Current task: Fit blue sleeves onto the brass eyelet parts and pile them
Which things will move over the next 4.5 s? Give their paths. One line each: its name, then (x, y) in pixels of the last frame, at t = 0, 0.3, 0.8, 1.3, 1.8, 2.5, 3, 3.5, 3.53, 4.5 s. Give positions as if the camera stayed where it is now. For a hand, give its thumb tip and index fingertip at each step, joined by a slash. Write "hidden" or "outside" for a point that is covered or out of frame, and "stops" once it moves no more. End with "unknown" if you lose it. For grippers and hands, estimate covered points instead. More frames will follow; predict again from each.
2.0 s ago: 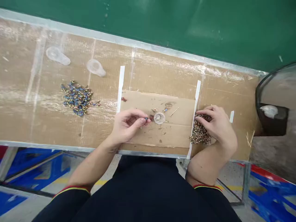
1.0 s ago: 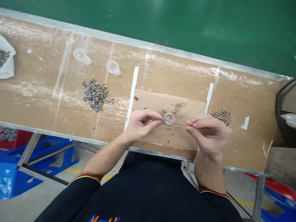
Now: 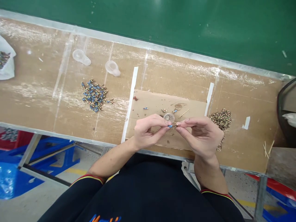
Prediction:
blue sleeve: (170, 126) (170, 128) (170, 130) (170, 131) (169, 127) (169, 129) (169, 131) (168, 131) (168, 132) hidden
brass eyelet part: (175, 126) (174, 128) (173, 130) (173, 131) (173, 128) (172, 129) (172, 131) (171, 132) (171, 132) hidden
left hand: (170, 128)/(171, 127) (170, 131)/(171, 127) (169, 131)/(171, 133) (169, 132)/(170, 136) (169, 129)/(162, 129) (170, 132)/(171, 131) (169, 132)/(171, 133) (170, 133)/(171, 135) (166, 133)/(168, 134) (146, 123)/(148, 127)
right hand: (174, 127)/(182, 122) (174, 130)/(187, 126) (174, 132)/(183, 128) (175, 133)/(181, 131) (172, 131)/(185, 119) (174, 129)/(170, 128) (172, 130)/(169, 133) (170, 132)/(164, 131) (172, 132)/(166, 129) (176, 124)/(175, 123)

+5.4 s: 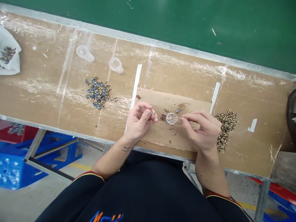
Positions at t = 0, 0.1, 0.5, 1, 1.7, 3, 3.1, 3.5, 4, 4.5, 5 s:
wooden toothpick: (181, 118) (182, 118) (185, 122) (173, 119) (183, 125) (177, 129) (177, 129) (176, 129) (176, 130) (172, 121) (170, 121)
blue sleeve: (153, 113) (156, 114) (158, 120) (156, 117) (166, 125) (167, 127) (168, 127) (167, 128) (167, 128) (163, 126) (163, 125)
left hand: (152, 111)/(151, 111) (157, 116)/(153, 115) (158, 121)/(156, 121) (156, 117)/(156, 112) (166, 126)/(167, 127) (169, 129)/(166, 130) (169, 129)/(166, 130) (168, 129)/(166, 130) (168, 129)/(166, 131) (165, 128)/(162, 128) (164, 127)/(163, 127)
right hand: (181, 116)/(180, 119) (187, 116)/(187, 119) (193, 119)/(192, 122) (174, 118)/(173, 121) (193, 127)/(191, 125) (184, 128)/(181, 129) (185, 129)/(182, 129) (184, 130)/(180, 132) (184, 130)/(180, 130) (176, 122)/(173, 122) (221, 116)/(217, 113)

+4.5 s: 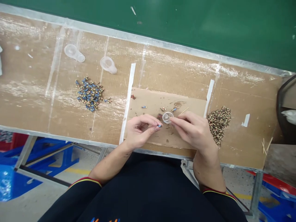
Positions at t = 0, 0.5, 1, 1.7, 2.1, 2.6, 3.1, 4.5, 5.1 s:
blue sleeve: (159, 126) (159, 125) (157, 125) (156, 124) (157, 124) (156, 124) (156, 124) (160, 125) (164, 130)
brass eyelet part: hidden hidden hidden hidden hidden hidden (219, 110) (206, 125) (171, 130)
left hand: (161, 128)/(158, 128) (160, 127)/(159, 126) (158, 126)/(157, 126) (158, 126)/(156, 125) (159, 125)/(156, 125) (158, 126)/(155, 125) (158, 125)/(155, 125) (161, 127)/(161, 127) (165, 132)/(164, 132)
right hand: (172, 121)/(169, 121) (215, 112)/(212, 110) (213, 112)/(209, 114) (218, 111)/(219, 112) (214, 111)/(216, 108) (217, 110)/(218, 111) (220, 108)/(217, 107) (201, 126)/(211, 125) (170, 132)/(170, 131)

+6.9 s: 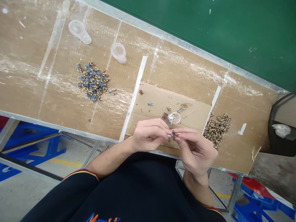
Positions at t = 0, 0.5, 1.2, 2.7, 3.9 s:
left hand: (173, 137)/(171, 142) (171, 136)/(169, 143) (174, 136)/(172, 132) (174, 142)/(174, 142) (80, 85)/(84, 99)
right hand: (174, 136)/(173, 136) (174, 136)/(173, 136) (179, 134)/(182, 129) (173, 137)/(172, 142) (212, 123)/(210, 121)

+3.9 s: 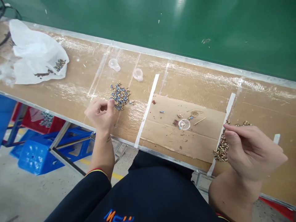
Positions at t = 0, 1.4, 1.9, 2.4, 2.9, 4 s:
blue sleeve: hidden hidden (171, 122) (173, 123) (173, 123) (176, 128)
left hand: (112, 98)/(114, 108) (168, 119)/(171, 124) (171, 123)/(170, 121) (175, 125)/(172, 124) (174, 126)/(173, 124) (176, 129)/(177, 130)
right hand: (221, 128)/(218, 126) (180, 128)/(178, 129) (187, 123)/(187, 125) (187, 123)/(186, 124) (183, 124)/(181, 126) (193, 128)/(191, 132)

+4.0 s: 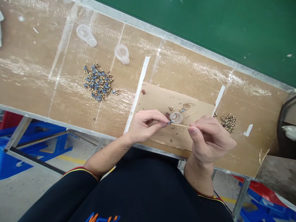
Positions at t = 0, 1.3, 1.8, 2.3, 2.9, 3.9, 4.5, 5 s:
wooden toothpick: (180, 125) (191, 124) hidden hidden hidden hidden hidden hidden
blue sleeve: (168, 123) (168, 123) (166, 121) (166, 121) (177, 141) (180, 144) (181, 146) (180, 143)
brass eyelet part: hidden hidden hidden hidden (205, 137) (184, 144) stops
left hand: (169, 124)/(170, 125) (168, 124)/(168, 125) (167, 122)/(166, 123) (168, 124)/(166, 124) (178, 141)/(177, 143) (179, 145)/(180, 149) (178, 145)/(182, 154) (179, 144)/(180, 148)
right hand: (188, 123)/(186, 128) (199, 123)/(198, 125) (203, 124)/(203, 120) (214, 116)/(210, 114) (202, 138)/(206, 136) (183, 144)/(183, 145) (181, 145)/(182, 147) (183, 144)/(182, 140)

